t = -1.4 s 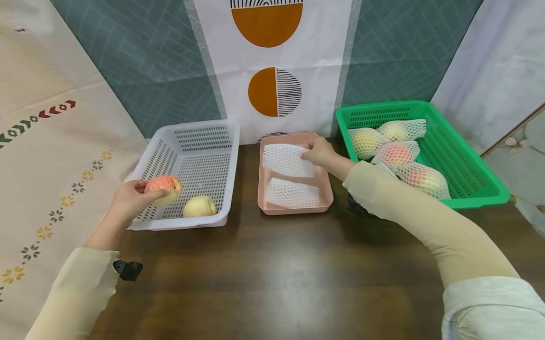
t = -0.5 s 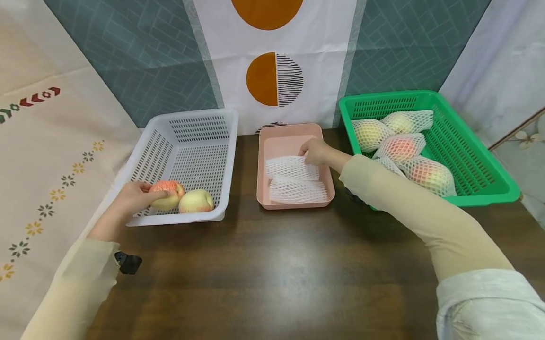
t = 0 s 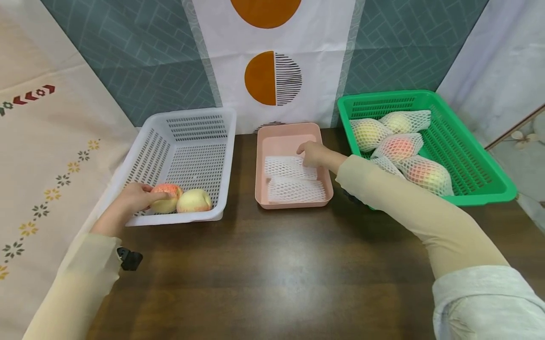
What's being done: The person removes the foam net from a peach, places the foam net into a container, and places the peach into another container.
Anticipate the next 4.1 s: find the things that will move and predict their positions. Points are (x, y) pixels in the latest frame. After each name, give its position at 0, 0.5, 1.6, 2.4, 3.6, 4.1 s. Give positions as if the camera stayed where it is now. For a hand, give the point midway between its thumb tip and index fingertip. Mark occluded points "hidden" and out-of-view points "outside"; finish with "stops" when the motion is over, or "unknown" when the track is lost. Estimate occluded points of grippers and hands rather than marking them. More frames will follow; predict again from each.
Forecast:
left hand: (160, 195) (156, 189) (189, 149) (270, 141) (350, 162) (357, 170)
right hand: (299, 159) (298, 153) (326, 105) (386, 103) (429, 148) (425, 160)

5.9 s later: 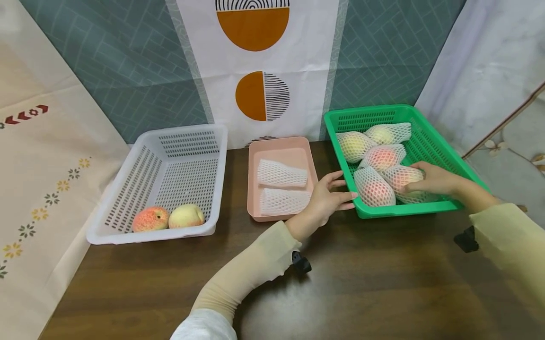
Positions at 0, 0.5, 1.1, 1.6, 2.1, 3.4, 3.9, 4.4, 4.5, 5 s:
red and yellow peach: (409, 181) (414, 180) (420, 179) (420, 173) (410, 170) (364, 191) (350, 197) (338, 207) (335, 206) (326, 213)
white foam net: (407, 182) (413, 182) (419, 180) (419, 175) (408, 173) (365, 193) (350, 199) (337, 208) (335, 207) (326, 215)
left hand: (349, 182) (348, 182) (348, 183) (347, 182) (343, 178) (351, 194) (336, 199) (324, 209) (322, 209) (310, 213)
right hand: (405, 177) (409, 174) (416, 172) (415, 165) (406, 164) (362, 182) (346, 192) (337, 202) (336, 203) (330, 209)

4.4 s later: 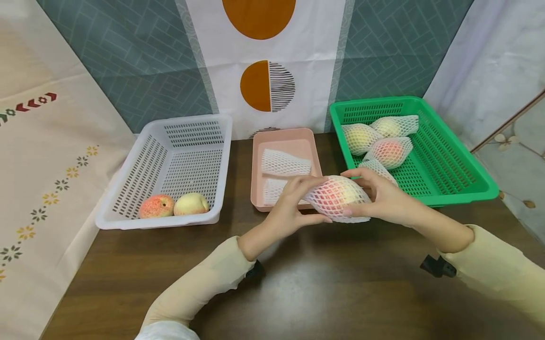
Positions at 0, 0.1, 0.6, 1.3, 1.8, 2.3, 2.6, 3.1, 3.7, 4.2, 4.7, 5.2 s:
red and yellow peach: (340, 197) (338, 197) (328, 204) (322, 210) (314, 215) (310, 217) (308, 217) (304, 222) (296, 224) (281, 217) (264, 207) (237, 192)
white foam net: (339, 199) (337, 198) (328, 206) (324, 212) (320, 218) (319, 220) (320, 219) (318, 224) (313, 227) (309, 219) (315, 207) (314, 188)
left hand: (326, 200) (324, 200) (313, 203) (295, 206) (293, 211) (297, 214) (295, 214) (291, 219) (285, 222) (276, 215) (258, 205) (229, 190)
right hand: (340, 193) (338, 194) (332, 200) (329, 206) (326, 212) (326, 214) (326, 215) (325, 221) (328, 221) (330, 210) (334, 197) (332, 178)

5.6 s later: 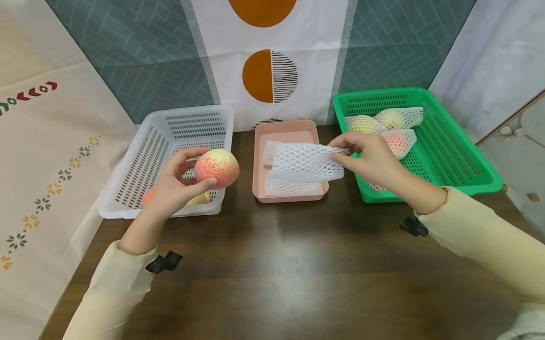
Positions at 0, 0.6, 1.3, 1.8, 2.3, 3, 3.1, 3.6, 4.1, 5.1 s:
red and yellow peach: (216, 169) (183, 157) (174, 161) (177, 167) (181, 170) (188, 173) (189, 173) (190, 174) (192, 169) (192, 169)
white foam net: (307, 161) (295, 148) (290, 151) (288, 158) (285, 162) (283, 166) (283, 165) (283, 165) (284, 162) (281, 160)
left hand: (209, 167) (178, 151) (171, 154) (176, 163) (180, 166) (187, 170) (187, 170) (188, 170) (181, 160) (222, 125)
right hand: (327, 153) (314, 138) (302, 141) (300, 149) (298, 155) (293, 168) (293, 169) (295, 165) (296, 157) (317, 108)

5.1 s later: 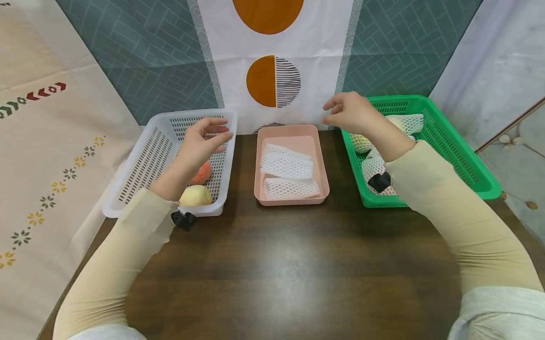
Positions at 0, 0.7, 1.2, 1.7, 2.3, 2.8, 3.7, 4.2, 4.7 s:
white foam net: (393, 150) (393, 150) (393, 150) (393, 150) (392, 151) (397, 155) (400, 158) (401, 159) (401, 152)
left hand: (226, 128) (288, 141) (322, 157) (349, 172) (358, 179) stops
right hand: (319, 113) (364, 92) (377, 106) (383, 124) (387, 142) (395, 151) (394, 156) (393, 154) (394, 147)

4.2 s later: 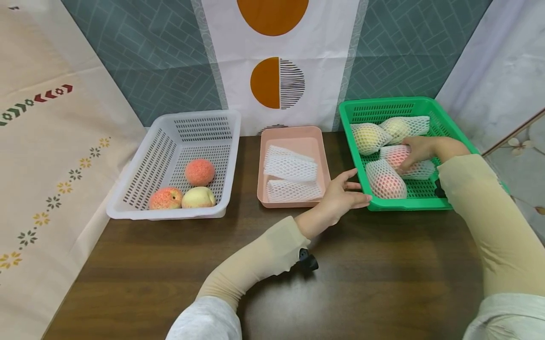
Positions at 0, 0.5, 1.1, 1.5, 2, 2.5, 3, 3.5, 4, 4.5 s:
pink and yellow peach: (402, 159) (400, 152) (398, 140) (391, 138) (373, 145) (357, 162) (339, 170) (329, 174) (325, 185) (319, 198)
white foam net: (406, 161) (406, 155) (402, 142) (392, 140) (373, 146) (357, 163) (340, 172) (330, 174) (324, 184) (319, 198)
left hand: (363, 184) (363, 183) (350, 172) (338, 161) (329, 154) (333, 161) (325, 167) (312, 169) (304, 179) (294, 189)
right hand: (398, 157) (399, 149) (396, 134) (389, 132) (373, 139) (354, 157) (340, 162) (332, 174) (328, 187) (321, 199)

